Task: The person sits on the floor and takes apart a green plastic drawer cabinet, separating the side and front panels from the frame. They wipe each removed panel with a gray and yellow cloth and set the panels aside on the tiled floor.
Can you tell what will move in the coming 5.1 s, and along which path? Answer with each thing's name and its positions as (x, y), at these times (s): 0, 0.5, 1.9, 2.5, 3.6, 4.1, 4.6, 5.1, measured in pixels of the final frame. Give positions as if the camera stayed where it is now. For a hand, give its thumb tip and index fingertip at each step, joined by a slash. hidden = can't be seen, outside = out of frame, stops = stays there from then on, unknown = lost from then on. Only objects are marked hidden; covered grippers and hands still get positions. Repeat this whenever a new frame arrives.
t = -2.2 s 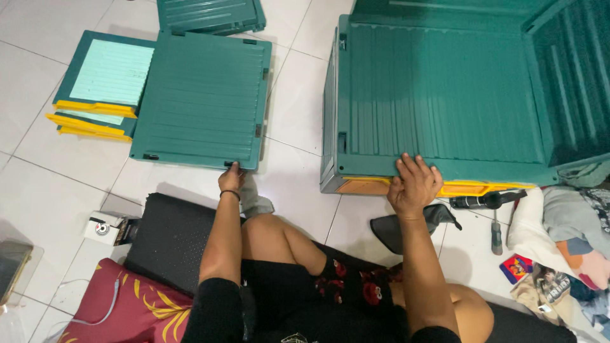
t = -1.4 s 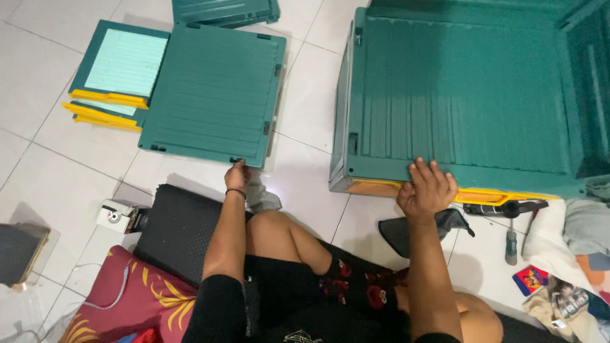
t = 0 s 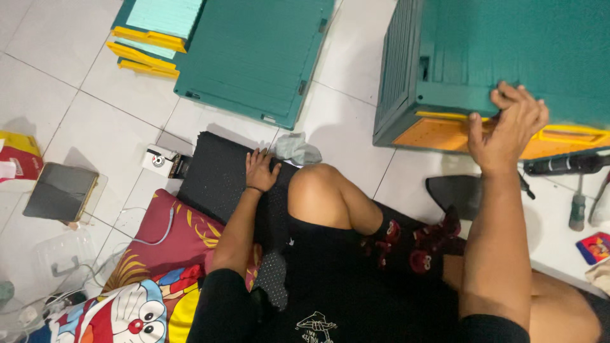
green ribbed side panel: outside outside outside (254, 32) (273, 58) stops
left hand: (284, 161)/(273, 146) (247, 127)/(234, 117) (250, 116)/(241, 109) (259, 137)/(243, 127) (247, 119)/(238, 114) unknown
right hand: (479, 117)/(498, 99) (320, 66)/(321, 55) outside (319, 28)/(320, 26) outside outside outside outside

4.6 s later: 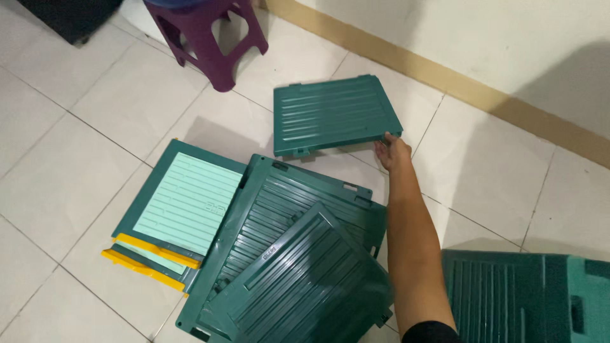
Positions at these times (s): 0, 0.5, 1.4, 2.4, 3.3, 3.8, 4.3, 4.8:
green ribbed side panel: (335, 115) (372, 192) outside outside outside outside outside outside
left hand: (254, 330)/(242, 319) outside/(249, 338) outside outside outside outside outside outside
right hand: (385, 126)/(383, 128) (416, 230)/(420, 208) outside outside outside outside outside outside

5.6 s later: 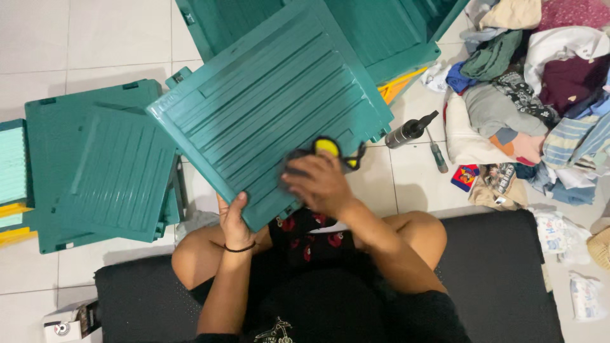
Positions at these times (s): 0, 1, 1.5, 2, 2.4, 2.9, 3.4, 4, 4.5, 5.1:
green ribbed side panel: (271, 112) (274, 106) (268, 111) (268, 113) (266, 115) (271, 113) (266, 113) (250, 133) (248, 146) (269, 135)
gray and yellow cloth: (319, 160) (348, 121) (365, 88) (317, 117) (364, 88) (351, 85) (370, 68) (397, 184) (379, 163) (325, 103)
left hand: (244, 194)/(231, 172) (249, 186)/(236, 167) (247, 186)/(235, 167) (249, 188)/(237, 172) (251, 186)/(240, 169) (253, 185)/(241, 167) (251, 185)/(239, 166) (211, 226)/(209, 202) (224, 232)/(216, 208) (237, 213)/(215, 187)
right hand: (294, 187)/(286, 175) (314, 151)/(307, 130) (343, 105)/(341, 83) (299, 143)/(290, 126) (331, 117)/(326, 108) (331, 119)/(320, 112) (347, 101)/(334, 95) (423, 162)/(416, 154) (385, 170)/(398, 149) (295, 130)/(291, 107)

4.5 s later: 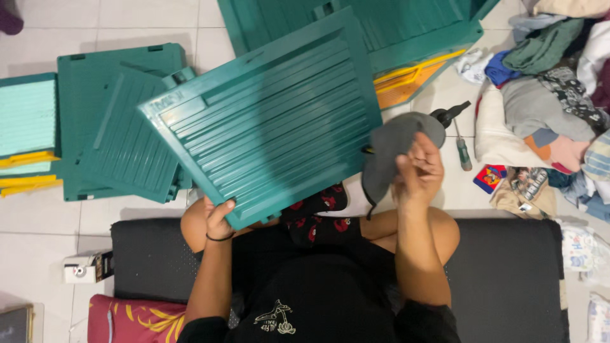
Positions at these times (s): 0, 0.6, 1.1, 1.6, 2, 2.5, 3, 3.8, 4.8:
green ribbed side panel: (264, 119) (285, 109) (285, 108) (296, 105) (295, 110) (303, 112) (310, 105) (294, 92) (300, 97)
gray and yellow cloth: (396, 148) (346, 77) (401, 115) (355, 63) (373, 43) (388, 39) (282, 31) (318, 67) (288, 78)
left hand: (231, 202)/(226, 178) (246, 185)/(227, 157) (235, 159)/(221, 133) (255, 169)/(210, 131) (250, 168)/(204, 131) (261, 171)/(217, 134) (261, 164)/(220, 125) (244, 150)/(203, 112) (252, 164)/(212, 124)
right hand: (402, 157)/(419, 137) (311, 105)/(310, 80) (394, 107)/(410, 97) (314, 83)/(316, 50) (333, 27)/outside (341, 39)/(344, 2) (235, 79)/(215, 53) (310, 100)/(291, 79) (249, 130)/(235, 111)

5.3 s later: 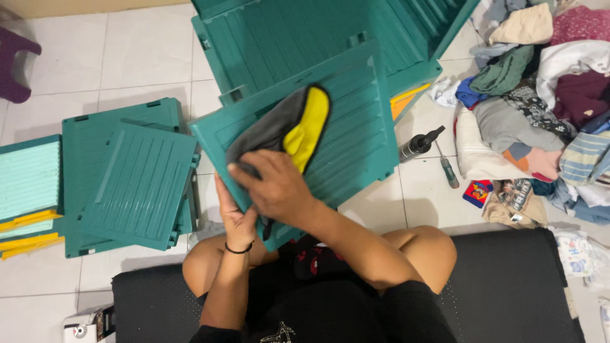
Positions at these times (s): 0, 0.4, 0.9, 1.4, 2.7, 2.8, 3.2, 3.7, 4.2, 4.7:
green ribbed side panel: (297, 141) (280, 143) (287, 142) (291, 144) (283, 142) (279, 143) (280, 140) (270, 125) (275, 128) (264, 131)
gray and yellow cloth: (284, 135) (372, 96) (271, 134) (330, 115) (347, 113) (384, 103) (323, 140) (324, 107) (345, 87) (312, 93)
left hand: (256, 204)/(216, 170) (246, 203)/(203, 170) (243, 204)/(201, 174) (251, 206)/(209, 175) (245, 206)/(202, 175) (249, 209)/(207, 177) (255, 205)/(210, 173) (237, 193)/(194, 165) (243, 194)/(198, 168) (231, 198)/(186, 172)
right hand: (257, 181)/(240, 163) (349, 118)/(344, 101) (260, 183)/(244, 170) (297, 165)/(289, 149) (338, 151)/(332, 137) (363, 141)/(358, 130) (302, 186)/(294, 172) (288, 165)/(278, 138) (317, 124)/(312, 96) (299, 125)/(291, 100)

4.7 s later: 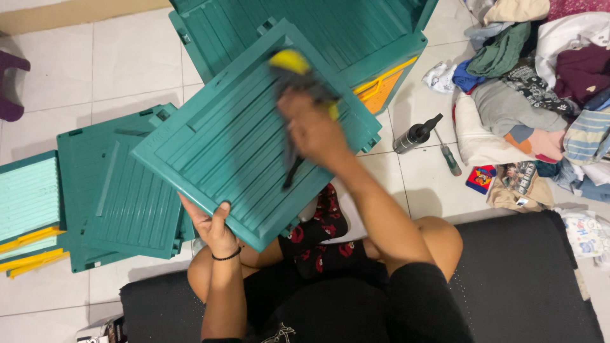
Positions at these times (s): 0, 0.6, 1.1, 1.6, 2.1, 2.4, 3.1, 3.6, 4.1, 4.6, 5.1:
green ribbed side panel: (257, 133) (259, 128) (266, 144) (264, 145) (251, 129) (259, 135) (243, 120) (248, 123) (245, 123) (252, 122) (240, 118)
gray and yellow cloth: (303, 91) (241, 126) (296, 53) (316, 56) (360, 95) (369, 135) (338, 123) (349, 102) (334, 106) (337, 105) (321, 120)
left hand: (229, 204)/(182, 181) (232, 205)/(183, 184) (237, 208)/(187, 185) (236, 209)/(188, 182) (218, 198)/(183, 170) (221, 197)/(189, 169) (216, 190)/(181, 167) (223, 187)/(187, 169) (224, 186)/(188, 170) (215, 183)/(189, 164) (212, 188)/(178, 167)
right hand: (292, 125)/(281, 99) (232, 184)/(209, 167) (260, 87)/(256, 51) (312, 61)/(311, 30) (353, 130)/(354, 110) (370, 136)/(377, 123) (312, 164)/(306, 156) (325, 140)/(321, 132) (306, 149)/(302, 143) (324, 129)/(317, 123) (305, 146)/(302, 137)

